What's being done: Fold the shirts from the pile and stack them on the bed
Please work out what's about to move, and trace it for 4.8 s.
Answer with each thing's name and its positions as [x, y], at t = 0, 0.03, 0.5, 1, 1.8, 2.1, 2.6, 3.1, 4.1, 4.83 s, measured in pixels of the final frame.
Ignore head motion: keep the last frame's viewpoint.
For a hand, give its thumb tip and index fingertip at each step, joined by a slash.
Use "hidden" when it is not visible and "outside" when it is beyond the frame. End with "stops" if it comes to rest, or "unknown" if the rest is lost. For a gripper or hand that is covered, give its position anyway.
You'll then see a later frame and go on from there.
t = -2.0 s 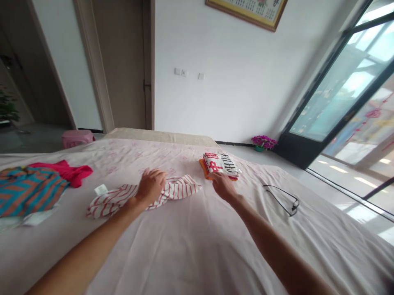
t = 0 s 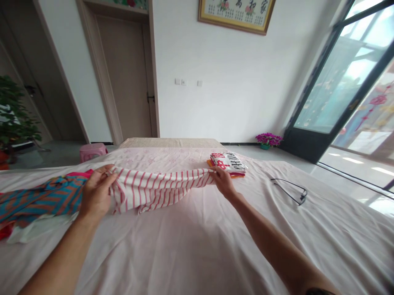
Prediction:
white shirt with red stripes: [160, 188] [159, 185] [166, 168] [169, 172] [171, 177] [173, 191] stops
left hand: [119, 173]/[112, 165] [116, 170]/[109, 161] [126, 139]/[123, 135] [130, 182]/[133, 175] [129, 197]/[133, 197] [124, 216]/[128, 220] [167, 180]/[168, 176] [151, 178]/[147, 173] [155, 184]/[150, 179] [173, 215]/[174, 201]
right hand: [211, 172]/[208, 171] [212, 168]/[210, 167] [205, 137]/[205, 138] [213, 177]/[207, 177] [216, 187]/[210, 188] [222, 203]/[219, 207] [180, 184]/[178, 176] [194, 173]/[197, 167] [192, 179]/[195, 172] [221, 191]/[218, 187]

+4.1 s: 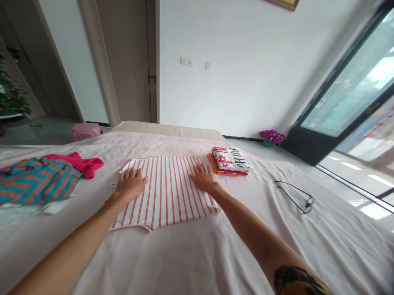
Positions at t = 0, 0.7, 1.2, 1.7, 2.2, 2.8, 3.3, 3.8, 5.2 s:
white shirt with red stripes: [166, 190] [166, 190] [165, 190] [166, 190] [168, 178] [166, 178] [165, 193] stops
left hand: [147, 177]/[143, 170] [164, 215]/[167, 199] [130, 233]/[143, 217] [105, 226]/[113, 226] [121, 185]/[122, 184] [114, 201]/[124, 200] [122, 222]/[131, 214] [156, 201]/[157, 187] [130, 168]/[130, 168]
right hand: [190, 175]/[193, 166] [221, 191]/[217, 186] [214, 218]/[211, 210] [215, 211]/[211, 211] [205, 178]/[206, 181] [208, 191]/[204, 192] [208, 204]/[201, 202] [187, 199]/[184, 185] [197, 163]/[195, 165]

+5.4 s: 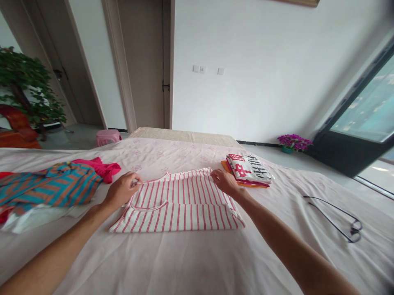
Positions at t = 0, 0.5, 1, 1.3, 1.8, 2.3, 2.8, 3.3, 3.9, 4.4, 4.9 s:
left hand: [139, 184]/[140, 183] [139, 190]/[144, 189] [136, 196]/[140, 195] [134, 196]/[139, 197] [175, 194]/[179, 191] [176, 199]/[180, 197] [168, 200]/[168, 188] [150, 196]/[149, 185] [123, 193]/[123, 187] [175, 210]/[179, 197] [175, 215]/[180, 204]
right hand: [214, 177]/[210, 175] [213, 178]/[210, 179] [220, 188]/[217, 189] [223, 194]/[218, 196] [230, 189]/[220, 185] [211, 194]/[215, 185] [189, 198]/[191, 185] [208, 196]/[212, 185] [225, 194]/[220, 187] [234, 195]/[234, 193] [224, 200]/[227, 195]

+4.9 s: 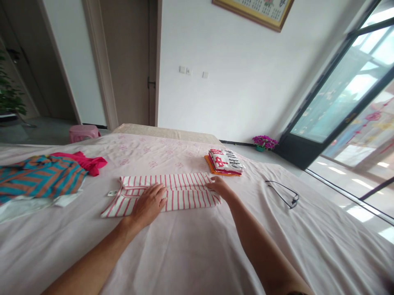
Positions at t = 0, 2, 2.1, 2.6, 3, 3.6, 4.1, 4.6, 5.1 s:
white shirt with red stripes: [169, 193] [158, 189] [161, 190] [168, 190] [165, 192] [165, 189] stops
left hand: [165, 198]/[168, 189] [155, 196]/[163, 195] [152, 193]/[161, 192] [142, 186]/[146, 180] [142, 182]/[146, 179] [154, 184]/[154, 177] [151, 179]/[150, 175] [152, 179]/[157, 173] [165, 193]/[163, 181]

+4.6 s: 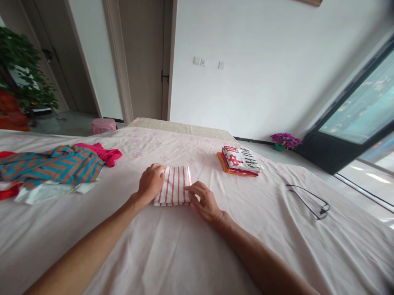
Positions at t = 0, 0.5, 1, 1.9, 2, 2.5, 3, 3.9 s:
left hand: [163, 174]/[168, 168] [176, 189]/[174, 176] [176, 176]/[175, 168] [168, 195]/[170, 182] [171, 202]/[174, 192] [166, 196]/[169, 198] [166, 196]/[168, 196] [172, 185]/[174, 185]
right hand: [191, 194]/[183, 189] [193, 202]/[184, 200] [183, 174]/[181, 163] [191, 188]/[189, 180] [190, 199]/[186, 189] [192, 200]/[186, 195] [179, 202]/[179, 202] [193, 184]/[186, 176]

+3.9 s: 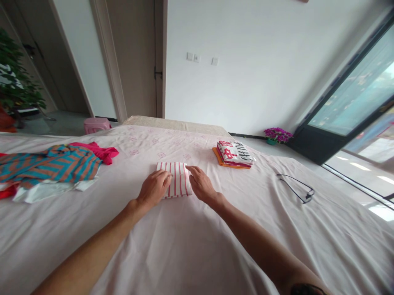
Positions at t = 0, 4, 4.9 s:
white shirt with red stripes: [174, 179] [233, 150] [237, 150]
left hand: [170, 178]/[172, 179] [149, 183]/[155, 180] [70, 153]/[52, 150]
right hand: [190, 177]/[184, 170] [225, 149]/[222, 143] [203, 180]/[200, 172]

